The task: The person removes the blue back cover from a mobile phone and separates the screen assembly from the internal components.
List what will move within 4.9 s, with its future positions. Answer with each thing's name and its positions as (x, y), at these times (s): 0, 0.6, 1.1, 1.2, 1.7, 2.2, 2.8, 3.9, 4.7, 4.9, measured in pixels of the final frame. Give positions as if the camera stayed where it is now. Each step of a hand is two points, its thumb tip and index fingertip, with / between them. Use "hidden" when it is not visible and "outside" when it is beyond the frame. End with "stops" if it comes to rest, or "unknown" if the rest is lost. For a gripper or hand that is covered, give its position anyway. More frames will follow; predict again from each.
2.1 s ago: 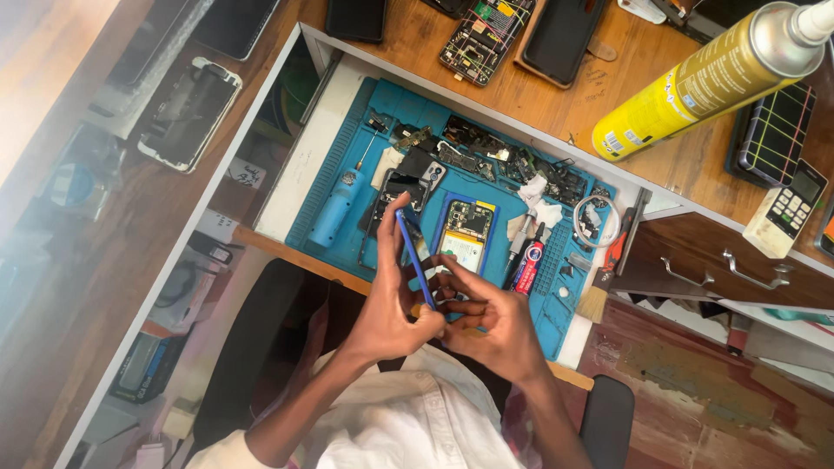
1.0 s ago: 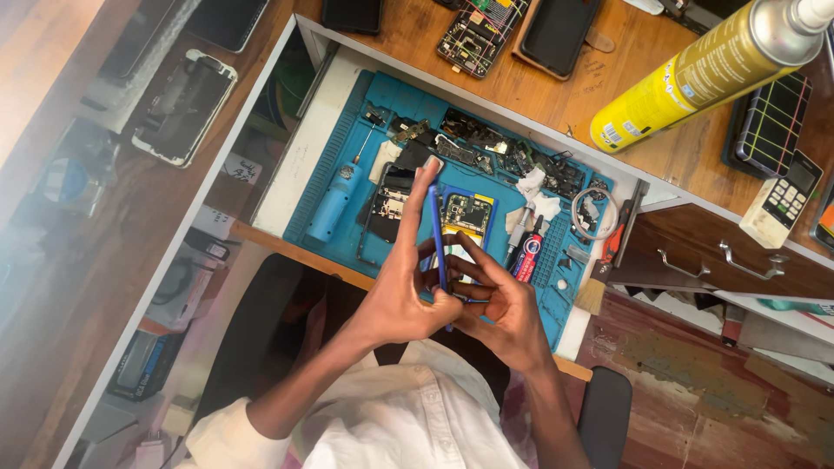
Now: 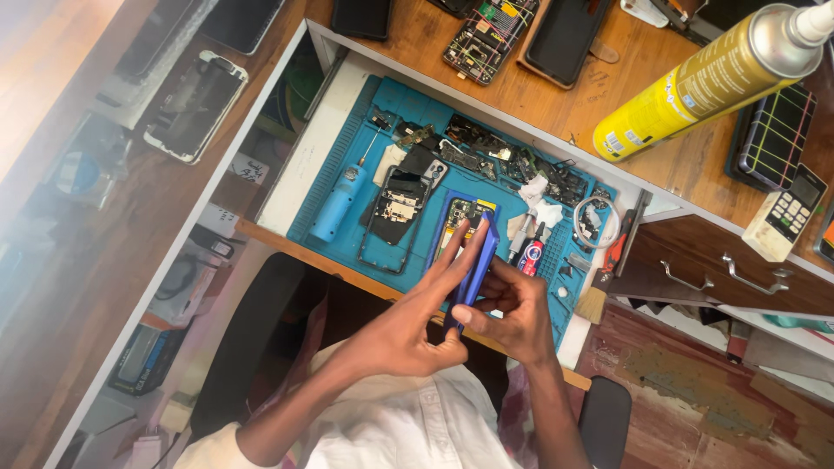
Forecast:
blue smartphone: (474, 271) (460, 267) (463, 288) (466, 289) (482, 287) (478, 287) (488, 295) (477, 269) (458, 253) (452, 248)
clear plastic sheet: hidden hidden hidden hidden hidden hidden (595, 332) (594, 323) (525, 317) (525, 312)
left hand: (452, 341)/(485, 229) (451, 340)/(460, 221) (449, 328)/(464, 200) (460, 334)/(475, 200) (470, 313)/(472, 203) (472, 315)/(461, 203) (476, 326)/(474, 216) (482, 311)/(466, 191) (469, 303)/(441, 186) (462, 298)/(438, 184)
right hand: (462, 310)/(468, 256) (444, 311)/(471, 242) (462, 351)/(481, 249) (462, 342)/(482, 250) (507, 329)/(504, 276) (565, 331)/(580, 331) (562, 330)/(582, 301) (579, 337)/(657, 284) (505, 308)/(513, 293) (519, 311)/(513, 311)

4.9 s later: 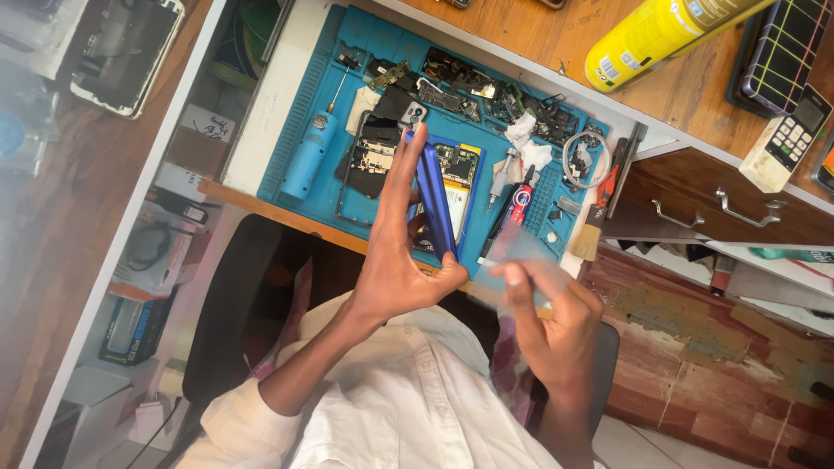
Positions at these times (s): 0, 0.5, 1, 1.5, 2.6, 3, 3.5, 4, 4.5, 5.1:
blue smartphone: (434, 202) (436, 200) (439, 211) (437, 218) (437, 240) (440, 251) (442, 245) (437, 245) (437, 241) (430, 237)
clear plastic sheet: (516, 267) (490, 298) (486, 298) (487, 308) (558, 269) (578, 264) (575, 271) (572, 274) (575, 269) (586, 260)
left hand: (448, 256)/(414, 129) (451, 261)/(422, 144) (454, 264)/(432, 152) (455, 274)/(431, 156) (445, 252)/(428, 196) (458, 292)/(448, 206) (466, 282)/(452, 199) (464, 280)/(445, 198) (463, 276)/(445, 198) (456, 271)/(432, 194)
right hand: (510, 266)/(504, 267) (480, 304)/(489, 300) (481, 280)/(476, 265) (471, 269)/(475, 258) (573, 228)/(578, 227) (595, 238)/(598, 236) (579, 248)/(592, 238) (576, 256)/(586, 245) (580, 250)/(568, 246) (571, 243)/(570, 227)

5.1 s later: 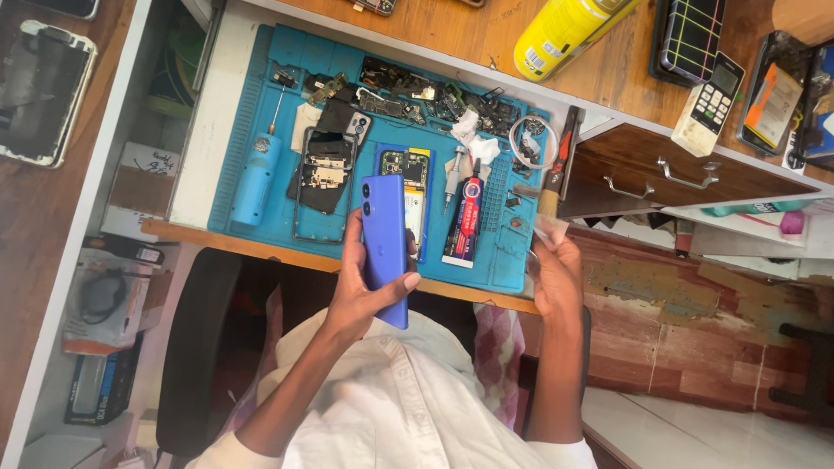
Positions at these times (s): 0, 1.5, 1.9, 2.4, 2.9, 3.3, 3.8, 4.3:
blue smartphone: (386, 250) (402, 223) (411, 223) (407, 223) (399, 229) (394, 233) (391, 234) (388, 237)
left hand: (415, 280)/(383, 207) (437, 265)/(381, 183) (407, 280)/(351, 154) (409, 277)/(379, 156) (405, 288)/(368, 159) (394, 271)/(360, 162) (391, 284)/(361, 162) (392, 287)/(362, 160)
right hand: (530, 233)/(528, 217) (434, 290)/(408, 249) (409, 284)/(407, 234) (402, 281)/(413, 216) (410, 283)/(405, 230) (405, 288)/(404, 223) (388, 282)/(392, 222) (395, 286)/(394, 232)

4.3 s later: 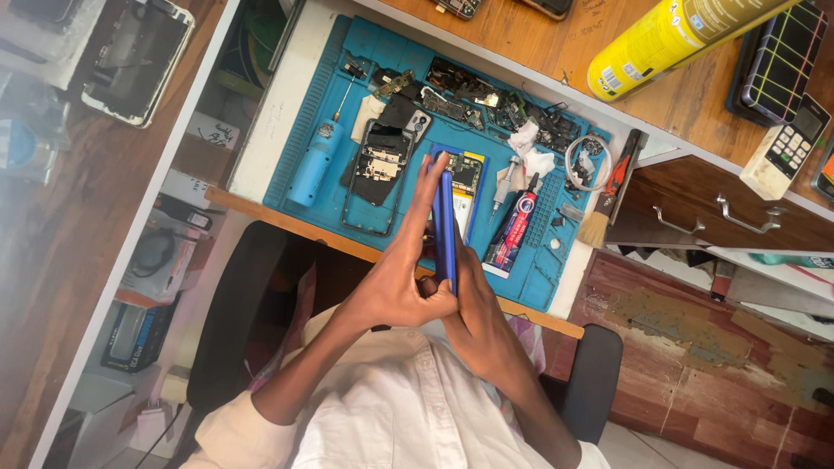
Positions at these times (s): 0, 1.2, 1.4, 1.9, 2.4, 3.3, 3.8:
blue smartphone: (446, 234) (404, 232) (387, 226) (376, 246) (405, 247) (418, 254) (394, 238)
screen protector with printed backing: (461, 199) (461, 199) (461, 199) (433, 183) (492, 208) (460, 215) (443, 220)
left hand: (444, 283)/(436, 155) (412, 254)/(379, 177) (384, 239)/(388, 178) (388, 243)/(401, 191) (421, 261)/(442, 196) (441, 266)/(475, 215) (390, 232)/(467, 208)
right hand: (442, 284)/(448, 231) (486, 228)/(496, 204) (448, 224)/(468, 196) (426, 223)/(466, 178) (523, 218)/(518, 198) (505, 236)/(500, 214) (492, 254)/(493, 222)

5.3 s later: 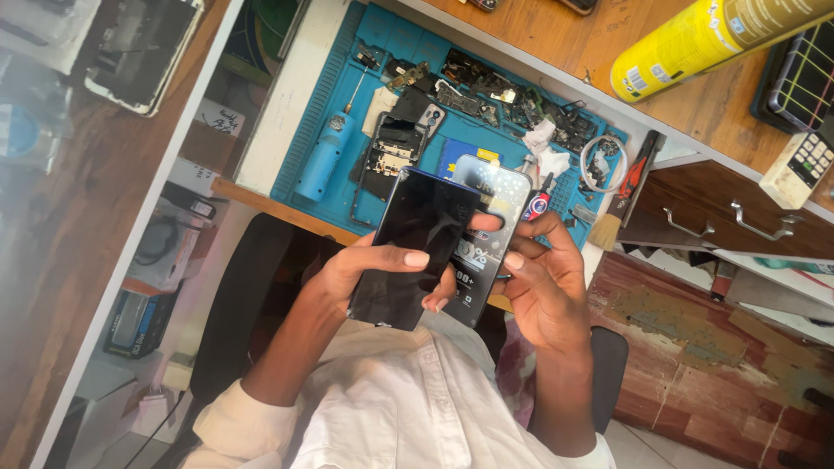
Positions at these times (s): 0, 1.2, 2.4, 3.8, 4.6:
blue smartphone: (413, 250) (356, 213) (407, 235) (453, 260) (484, 310)
screen protector with printed backing: (482, 240) (499, 219) (489, 193) stops
orange plastic film: hidden hidden hidden outside (544, 279)
left hand: (419, 260)/(482, 225) (368, 172)/(391, 169) (436, 232)/(403, 161) (466, 207)/(476, 232) (515, 277)/(540, 256)
right hand: (518, 254)/(523, 232) (530, 232)/(533, 203) (508, 210)/(527, 182) outside (555, 282)/(599, 217)

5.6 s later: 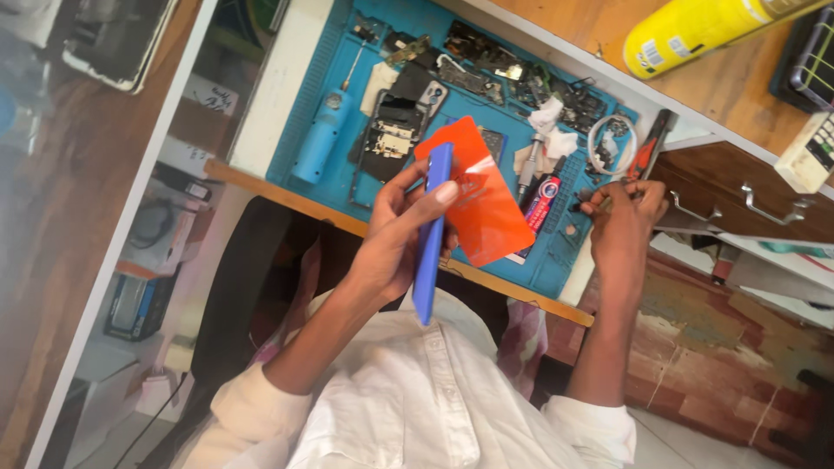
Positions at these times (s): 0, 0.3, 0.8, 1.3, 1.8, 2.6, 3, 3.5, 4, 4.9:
blue smartphone: (431, 234) (444, 218) (432, 200) (419, 196) (411, 196) (427, 205) (431, 205) (430, 209) (433, 216) (443, 212)
orange plastic film: (477, 191) (484, 174) (437, 140) (420, 127) (406, 124) (436, 136) (439, 141) (444, 147) (443, 148) (451, 140)
small metal pry blade: (585, 199) (588, 197) (555, 224) (475, 247) (471, 248) (479, 244) (479, 241) (475, 247) (477, 243) (479, 227)
left hand: (444, 192)/(452, 167) (464, 178)/(462, 146) (461, 165)/(423, 126) (454, 167)/(405, 123) (456, 170)/(391, 131) (476, 199)/(411, 132) (478, 198)/(419, 133) (473, 206)/(427, 149) (473, 213)/(431, 157) (477, 230)/(442, 139)
right hand: (595, 211)/(598, 194) (596, 208)/(605, 191) (565, 237)/(564, 215) (482, 259)/(496, 236) (474, 257)/(484, 237) (482, 255)/(493, 235) (485, 250)/(494, 233) (477, 253)/(489, 237) (477, 248)/(491, 234) (487, 235)/(490, 216)

